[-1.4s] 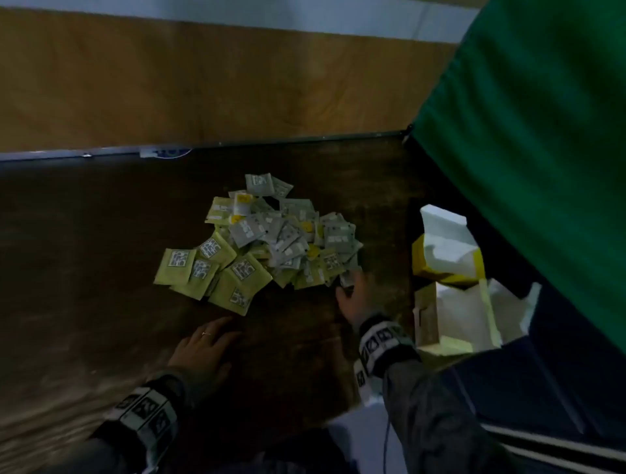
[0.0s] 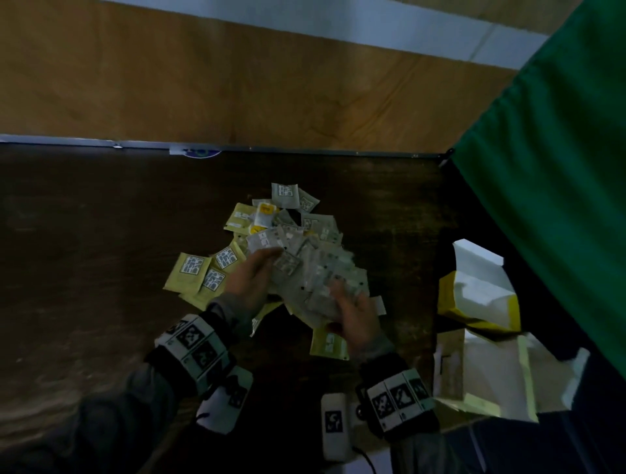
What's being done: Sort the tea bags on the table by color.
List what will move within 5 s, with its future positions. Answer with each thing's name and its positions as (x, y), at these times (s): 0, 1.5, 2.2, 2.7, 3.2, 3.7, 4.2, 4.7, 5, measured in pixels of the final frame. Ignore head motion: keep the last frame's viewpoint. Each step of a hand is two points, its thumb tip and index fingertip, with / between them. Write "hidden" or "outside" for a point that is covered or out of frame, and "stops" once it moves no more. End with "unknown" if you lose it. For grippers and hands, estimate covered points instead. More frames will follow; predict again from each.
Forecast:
bunch of gray tea sachets: (315, 281) (125, 349) stops
bunch of yellow tea sachets: (207, 279) (201, 284) (251, 338) (277, 384) (247, 401) stops
yellow tea sachet: (330, 343) (314, 367) hidden hidden hidden hidden hidden hidden hidden
small bunch of yellow tea sachets: hidden hidden (221, 298) (185, 303) (242, 361) (260, 342) stops
white tea bag with string: (378, 306) (378, 306) (378, 306) (378, 306) (378, 306) (365, 308) hidden hidden hidden
gray tea sachet: hidden (352, 291) (352, 291) (352, 291) (352, 291) (355, 284) (350, 278) (351, 296) (261, 300)
left hand: (273, 258)/(285, 249) (234, 320)/(251, 273) (259, 305)/(265, 304) (209, 295)/(195, 301) (237, 368)/(240, 343) (221, 353)/(224, 325) (219, 351)/(223, 321) (308, 308)/(304, 284) (261, 301)/(260, 279)
right hand: (330, 277)/(323, 279) (322, 368)/(326, 361) (287, 318)/(276, 308) (289, 368)/(303, 360) (263, 361)/(268, 348) (354, 287)/(383, 281) (333, 289)/(350, 286) (340, 311)/(345, 311) (326, 324)/(328, 318)

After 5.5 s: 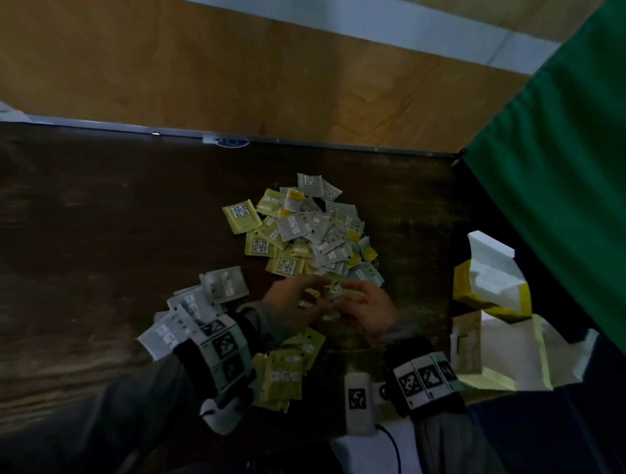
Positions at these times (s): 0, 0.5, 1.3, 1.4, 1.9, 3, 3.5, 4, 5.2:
white tea bag with string: (333, 298) (376, 339) (380, 341) stops
bunch of gray tea sachets: (329, 241) (329, 241) (335, 231) (346, 226) (315, 260) (338, 292) (312, 296) (202, 306) (179, 264)
bunch of yellow tea sachets: hidden hidden hidden hidden hidden hidden (337, 294) (337, 294) (313, 281)
left hand: (331, 303)/(332, 281) (304, 327)/(310, 313) (281, 281)/(281, 271) (295, 267)/(289, 256) (325, 251)/(319, 243) (357, 336)/(354, 312) (308, 314)/(303, 292) (195, 284)/(188, 281) (214, 310)/(223, 272)
right hand: (332, 304)/(337, 288) (371, 318)/(379, 307) (336, 237)/(346, 230) (348, 233)/(355, 233) (322, 287)/(318, 263) (355, 295)/(347, 298) (373, 305)/(371, 309) (375, 299)/(381, 286) (320, 288)/(333, 275)

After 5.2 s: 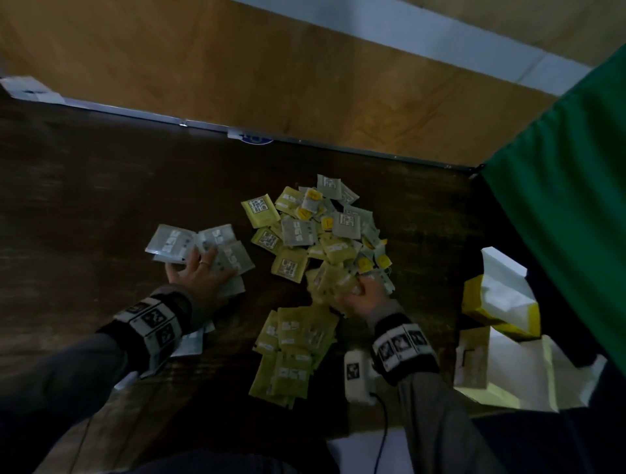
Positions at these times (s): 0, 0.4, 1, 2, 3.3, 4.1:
bunch of yellow tea sachets: (331, 283) (333, 293) (323, 306) stops
yellow tea sachet with QR code: hidden (328, 415) (330, 394) (320, 371) stops
bunch of tea bags with yellow tags: (372, 260) (372, 260) (372, 260) (351, 267) (406, 314) (413, 322)
left hand: (229, 303)/(240, 266) (279, 313)/(289, 283) (296, 306)/(298, 278) (235, 331)/(243, 318) (328, 306)/(336, 296) (321, 308)/(327, 300)
right hand: (333, 290)/(346, 278) (328, 307)/(339, 285) (320, 403)/(335, 382) (337, 268)/(360, 225) (410, 309)/(407, 304) (406, 345)/(400, 354)

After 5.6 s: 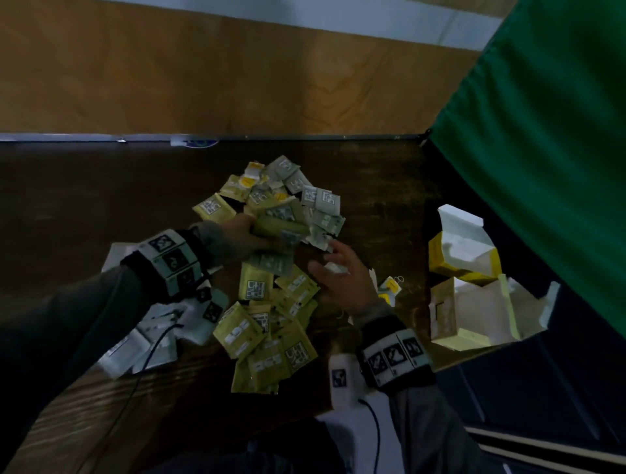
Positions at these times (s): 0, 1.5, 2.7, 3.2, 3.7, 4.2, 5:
bunch of yellow tea sachets: (264, 358) (264, 358) (264, 358) (264, 358) (264, 358) (264, 358) (250, 359)
bunch of gray tea sachets: (122, 257) (122, 257) (122, 257) (122, 257) (122, 257) (122, 257) (150, 254)
yellow tea sachet with QR code: (214, 209) (214, 209) (224, 208) (237, 230) (233, 226) (244, 274) (237, 278)
gray tea sachet with QR code: (282, 217) (232, 362) stops
bunch of yellow tea sachets: hidden (288, 232) (296, 242) (263, 254) (271, 237) (279, 289) (249, 311)
left hand: (282, 247)/(274, 236) (265, 233)/(243, 207) (240, 224)/(223, 193) (233, 247)/(237, 217) (225, 228)/(235, 213) (236, 278)/(237, 262) (157, 313)/(186, 265)
right hand: (311, 263)/(323, 242) (290, 232)/(292, 224) (290, 230)/(300, 229) (258, 249)/(272, 246) (264, 234)/(269, 231) (275, 282)/(278, 280) (236, 377)/(250, 298)

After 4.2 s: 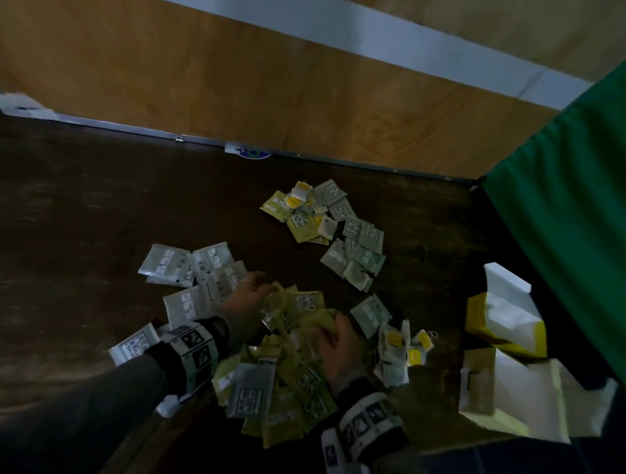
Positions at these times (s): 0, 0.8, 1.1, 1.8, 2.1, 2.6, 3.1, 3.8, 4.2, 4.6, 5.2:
bunch of yellow tea sachets: (281, 407) (270, 391) (277, 391) stops
bunch of gray tea sachets: (194, 274) (189, 265) (171, 259) stops
bunch of yellow tea sachets: (308, 323) (274, 340) stops
bunch of gray tea sachets: (362, 253) (362, 253) (362, 253) (356, 249) (347, 251) (353, 248) (337, 264) (224, 237) (214, 246) (199, 260) (199, 260)
white tea bag with yellow tag: hidden hidden hidden hidden hidden hidden (341, 292) (336, 295) (341, 284) (402, 298) (413, 316)
left hand: (268, 304)/(271, 287) (185, 329)/(221, 281) (222, 426)/(264, 342) (255, 335)/(263, 312) (262, 320)/(265, 300) (272, 308)/(278, 287) (325, 261)/(310, 239) (220, 255)/(213, 216) (206, 262)/(204, 244) (213, 307)/(225, 289) (228, 364)/(233, 358)
right hand: (310, 321)/(313, 318) (254, 417)/(281, 331) (282, 419)/(344, 361) (347, 269)/(368, 234) (338, 275)/(348, 222) (357, 261)/(362, 236) (326, 279)/(328, 251) (332, 277)/(330, 280) (328, 293)/(327, 272) (397, 285)/(401, 296) (404, 314)/(406, 309)

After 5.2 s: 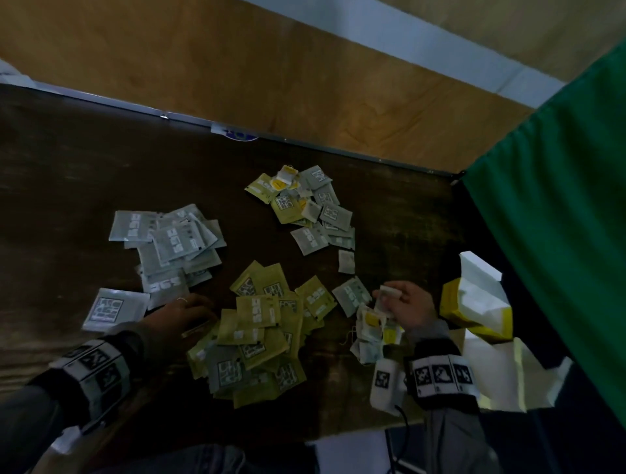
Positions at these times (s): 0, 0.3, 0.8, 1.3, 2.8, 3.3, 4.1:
white tea bag with yellow tag: (389, 295) (382, 318) hidden hidden hidden hidden hidden
gray-green tea sachet: (352, 295) (352, 295) (348, 297) (271, 271) hidden hidden hidden
bunch of tea bags with yellow tags: (285, 178) (285, 178) (285, 178) (285, 178) (311, 175) (331, 237) (378, 318)
gray-green tea sachet: hidden hidden hidden hidden hidden (308, 224) (280, 256)
left hand: (207, 336)/(213, 331) (200, 341)/(212, 327) (211, 330)/(221, 316) (255, 282)/(250, 246) (259, 203)/(256, 185) (310, 217)/(305, 218) (274, 251)/(270, 249)
right hand: (381, 293)/(383, 288) (390, 309)/(407, 299) (343, 304)/(359, 284) (289, 264)/(284, 265) (310, 175)/(306, 167) (320, 225)/(323, 224) (387, 303)/(401, 293)

